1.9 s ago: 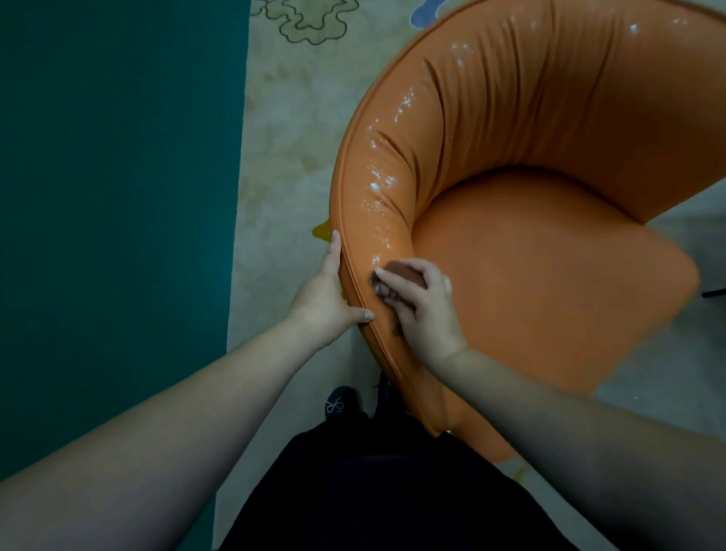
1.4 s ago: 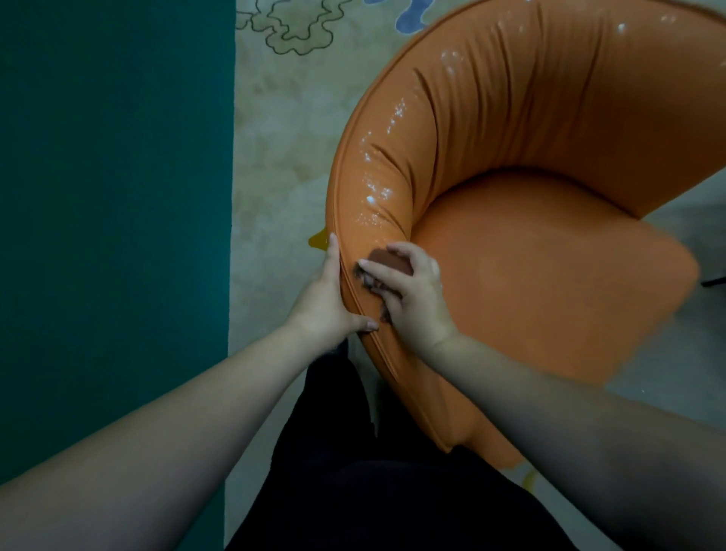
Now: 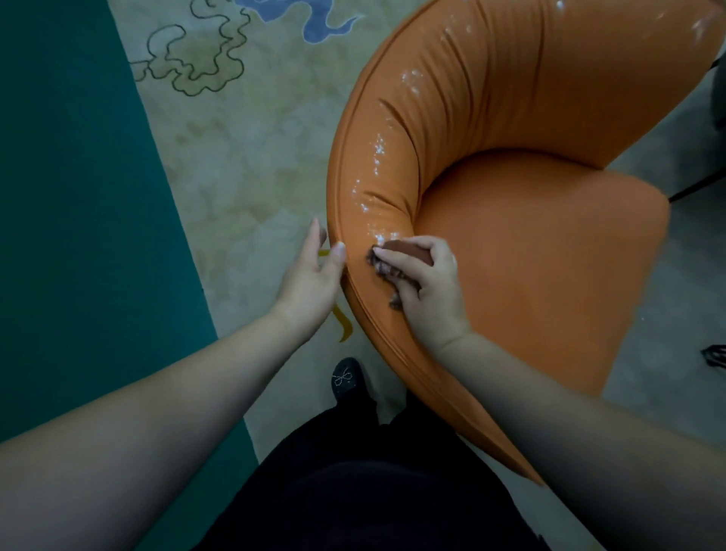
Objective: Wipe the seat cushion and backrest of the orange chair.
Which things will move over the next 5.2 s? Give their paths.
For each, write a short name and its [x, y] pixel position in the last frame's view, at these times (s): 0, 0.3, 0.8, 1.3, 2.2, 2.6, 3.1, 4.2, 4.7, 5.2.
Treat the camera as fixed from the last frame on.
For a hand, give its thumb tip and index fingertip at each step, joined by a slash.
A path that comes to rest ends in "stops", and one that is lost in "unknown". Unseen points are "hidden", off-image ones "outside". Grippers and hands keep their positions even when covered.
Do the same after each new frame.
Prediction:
brown cleaning cloth: [397, 260] [409, 274] [401, 251] [394, 251] [391, 246] [405, 272] [408, 245] [386, 245] [385, 231] [392, 199]
right hand: [393, 273]/[379, 252] [405, 286]/[398, 251] [399, 259]/[398, 228] [385, 257]/[383, 228] [381, 251]/[376, 227] [388, 281]/[387, 255] [385, 253]/[396, 221] [373, 252]/[369, 230] [372, 237]/[370, 215] [377, 203]/[379, 187]

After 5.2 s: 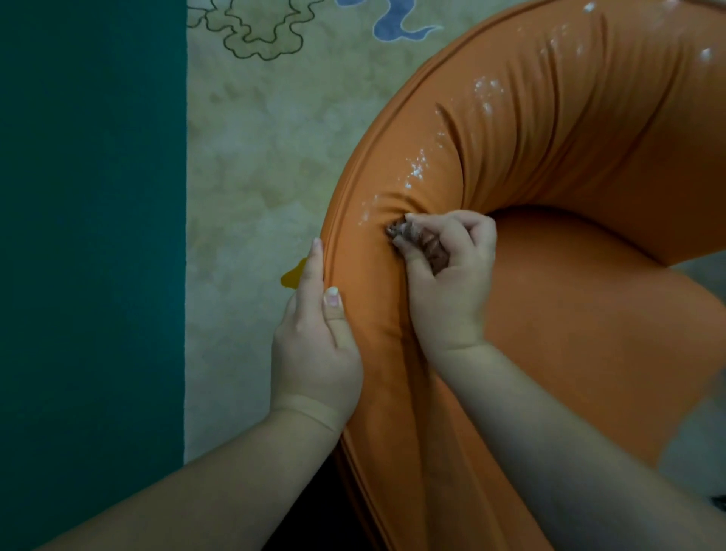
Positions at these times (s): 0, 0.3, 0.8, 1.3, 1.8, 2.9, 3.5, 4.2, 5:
brown cleaning cloth: [420, 242] [424, 275] [383, 225] [364, 169] [379, 191] [454, 127] [443, 173] [472, 147] [480, 142]
left hand: [333, 291]/[316, 236] [331, 293]/[315, 240] [330, 291]/[317, 238] [332, 292]/[318, 237] [335, 293]/[319, 238] [386, 107]/[382, 98] [384, 108]/[382, 95] [395, 116]/[388, 86] [460, 52]/[471, 18]
right hand: [398, 242]/[408, 222] [394, 273]/[406, 247] [359, 222]/[370, 195] [339, 168]/[343, 149] [356, 192]/[363, 166] [437, 132]/[451, 103] [422, 171]/[434, 143] [451, 141]/[474, 115] [465, 134]/[495, 110]

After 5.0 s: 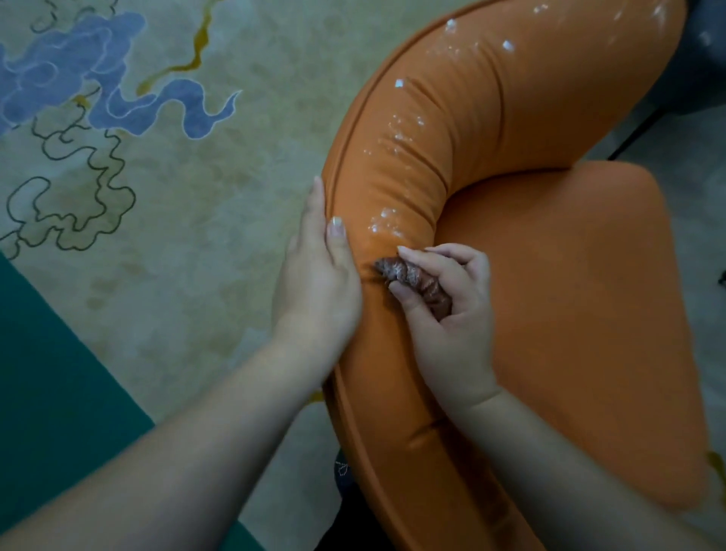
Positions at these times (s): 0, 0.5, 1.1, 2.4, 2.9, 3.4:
brown cleaning cloth: [415, 282] [406, 254] [396, 211] [404, 201] [407, 183] [379, 162]
left hand: [332, 217]/[313, 175] [326, 200]/[321, 162] [329, 199]/[326, 155] [364, 203]/[333, 145] stops
right hand: [395, 281]/[405, 248] [388, 253]/[390, 222] [375, 211]/[380, 179] [387, 200]/[389, 174] [390, 182]/[391, 159] [361, 156]/[361, 136]

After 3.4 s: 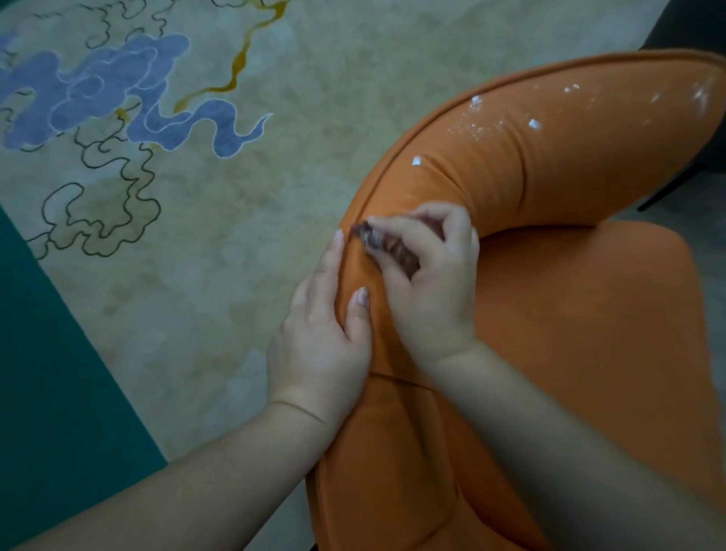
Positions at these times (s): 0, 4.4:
brown cleaning cloth: [388, 245] [473, 118]
left hand: [364, 295]/[342, 228] [410, 120]/[419, 122]
right hand: [370, 238]/[372, 217] [454, 111]/[476, 97]

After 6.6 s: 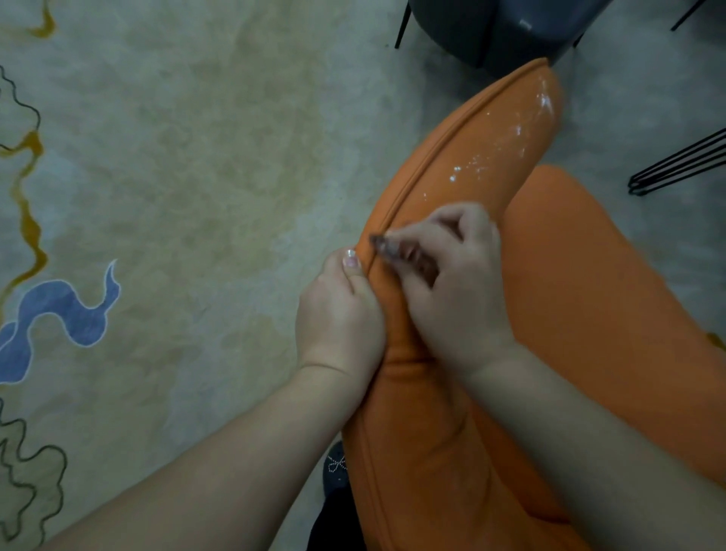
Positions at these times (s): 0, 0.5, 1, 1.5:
brown cleaning cloth: [406, 256] [427, 250] [447, 244] [456, 265]
left hand: [343, 251]/[360, 257] [344, 249]/[356, 236] [391, 239]/[376, 199] [397, 192]/[402, 161]

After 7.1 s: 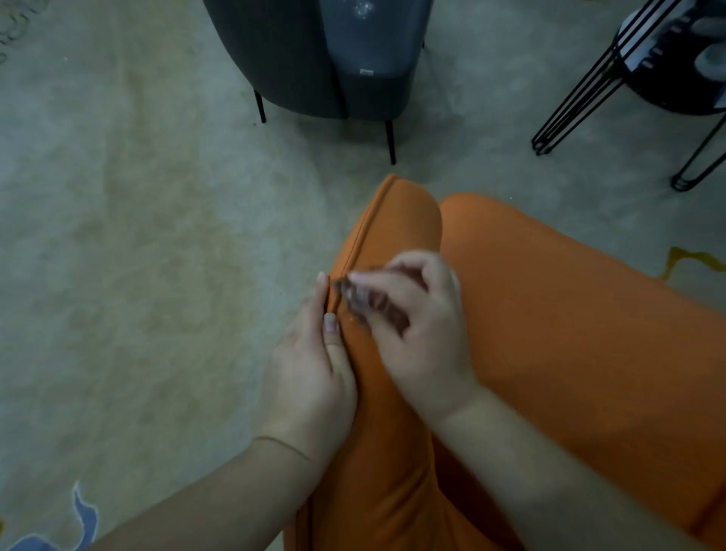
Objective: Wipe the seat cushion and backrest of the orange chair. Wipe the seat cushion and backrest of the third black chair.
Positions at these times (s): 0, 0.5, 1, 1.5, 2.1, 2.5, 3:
brown cleaning cloth: [375, 302] [376, 306] [376, 309] [405, 261] [466, 348] [273, 418] [71, 303]

